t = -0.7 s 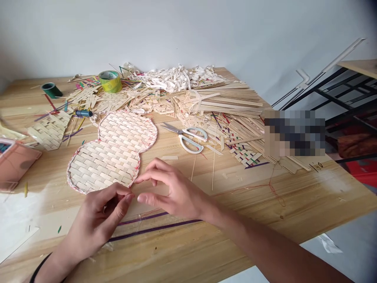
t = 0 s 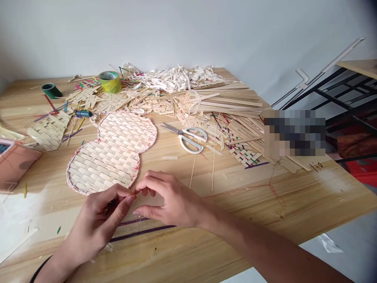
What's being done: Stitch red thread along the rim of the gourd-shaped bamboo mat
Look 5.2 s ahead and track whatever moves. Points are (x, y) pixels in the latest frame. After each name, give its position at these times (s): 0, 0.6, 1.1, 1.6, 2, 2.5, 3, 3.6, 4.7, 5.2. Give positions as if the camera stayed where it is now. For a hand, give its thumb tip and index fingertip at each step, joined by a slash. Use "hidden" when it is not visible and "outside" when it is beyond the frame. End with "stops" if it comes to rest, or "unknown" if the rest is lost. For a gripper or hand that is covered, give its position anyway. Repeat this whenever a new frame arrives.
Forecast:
red thread with needle: (135, 193) (136, 195) (136, 188) (139, 183) (154, 166) (149, 186) (137, 194) (137, 194) (135, 207) (135, 211)
left hand: (130, 200)/(133, 206) (129, 198)/(131, 204) (124, 192)/(124, 202) (124, 190)/(123, 203) (121, 184)/(121, 190) (127, 214)/(143, 211) (135, 196)/(138, 218) (134, 196)/(136, 205) (129, 205)/(132, 209) (128, 212)/(130, 217)
right hand: (132, 214)/(135, 198) (137, 197)/(136, 202) (142, 185)/(141, 187) (150, 175)/(151, 183) (169, 149)/(173, 158) (153, 173)/(153, 181) (141, 195)/(143, 206) (139, 194)/(142, 202) (136, 217)/(144, 218) (134, 224)/(147, 215)

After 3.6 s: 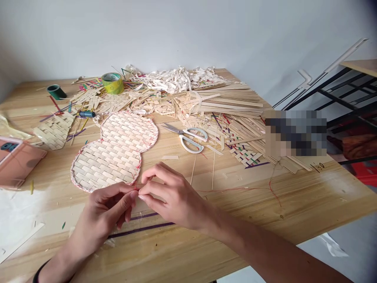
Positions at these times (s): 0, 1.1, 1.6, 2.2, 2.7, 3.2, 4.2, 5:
red thread with needle: (138, 191) (136, 204) (136, 207) (138, 201) (139, 199) (139, 199) (139, 195) (137, 196)
left hand: (136, 193)/(137, 202) (131, 201)/(134, 205) (130, 207)/(132, 213) (130, 207)/(131, 213) (131, 212)/(135, 218) (131, 209)/(135, 214) (132, 200)/(138, 205) (134, 193)/(136, 199)
right hand: (140, 191)/(143, 198) (137, 212)/(145, 213) (136, 218)/(148, 211) (140, 203)/(144, 204) (137, 203)/(139, 199) (139, 198)/(141, 199) (140, 195)/(137, 197) (135, 204)/(137, 202)

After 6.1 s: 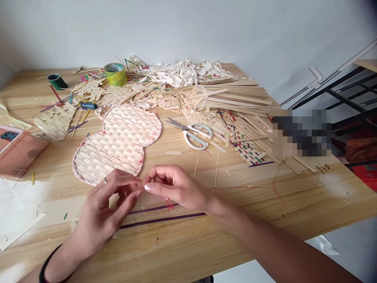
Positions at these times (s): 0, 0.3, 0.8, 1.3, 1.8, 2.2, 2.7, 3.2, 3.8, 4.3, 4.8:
red thread with needle: (144, 187) (142, 186) (140, 186) (139, 183) (143, 180) (141, 179) (139, 181) (139, 178) (141, 177) (141, 176) (155, 177)
left hand: (137, 195)/(142, 186) (136, 190)/(143, 189) (132, 183)/(133, 192) (127, 180)/(128, 184) (131, 182)/(132, 187) (131, 180)/(130, 193) (129, 181)/(127, 204) (130, 178)/(129, 199) (132, 181)/(133, 193) (130, 181)/(129, 194) unknown
right hand: (140, 190)/(143, 189) (138, 192)/(143, 191) (138, 187)/(143, 190) (140, 184)/(144, 187) (144, 178)/(146, 181) (144, 177)/(148, 181) (142, 179)/(147, 183) (145, 173)/(149, 179) (145, 172)/(149, 177) (147, 170)/(151, 175) (152, 167)/(155, 171)

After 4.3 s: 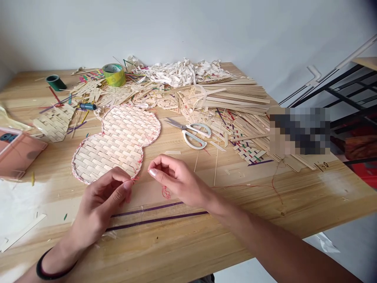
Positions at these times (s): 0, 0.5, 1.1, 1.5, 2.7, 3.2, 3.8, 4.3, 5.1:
red thread with needle: (141, 176) (154, 177) (143, 184) (141, 182) (143, 186) (143, 185) (143, 187) (141, 193) (141, 195)
right hand: (146, 170)/(151, 175) (151, 167)/(154, 171) (144, 188)/(149, 186) (147, 181)/(147, 185) (140, 187)/(143, 184) (139, 187)/(143, 179) (139, 190)/(144, 181) (136, 196)/(144, 186) (137, 198)/(145, 194)

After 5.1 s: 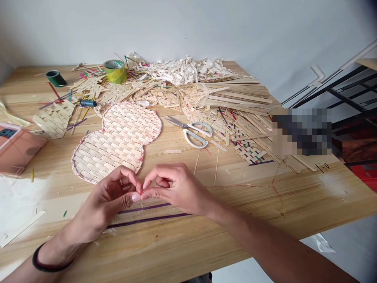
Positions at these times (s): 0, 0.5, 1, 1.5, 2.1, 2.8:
red thread with needle: (141, 193) (140, 185) (136, 185) (135, 189) (143, 182) (145, 181)
left hand: (140, 192)/(138, 190) (136, 183)/(131, 181) (133, 178)/(127, 178) (130, 177)/(126, 178) (137, 186)/(132, 188) (140, 188)/(139, 190)
right hand: (137, 196)/(145, 192) (144, 185)/(143, 191) (142, 196)/(145, 202) (141, 201)/(145, 207) (147, 177)/(150, 184) (150, 168)/(150, 175)

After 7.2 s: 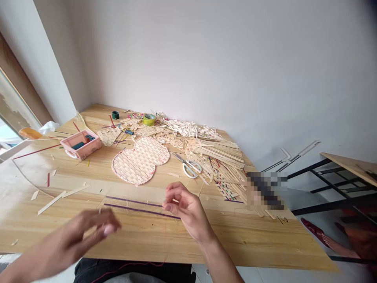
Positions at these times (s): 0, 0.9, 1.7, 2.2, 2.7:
red thread with needle: (160, 220) (171, 208) stops
left hand: (118, 215)/(124, 216) (156, 170)/(151, 174) (154, 170)/(151, 173) (155, 171)/(151, 176) (152, 172)/(147, 177)
right hand: (165, 207)/(167, 200) (168, 184)/(169, 182) (190, 171)/(188, 165) (191, 171)/(190, 162) (188, 172)/(190, 163)

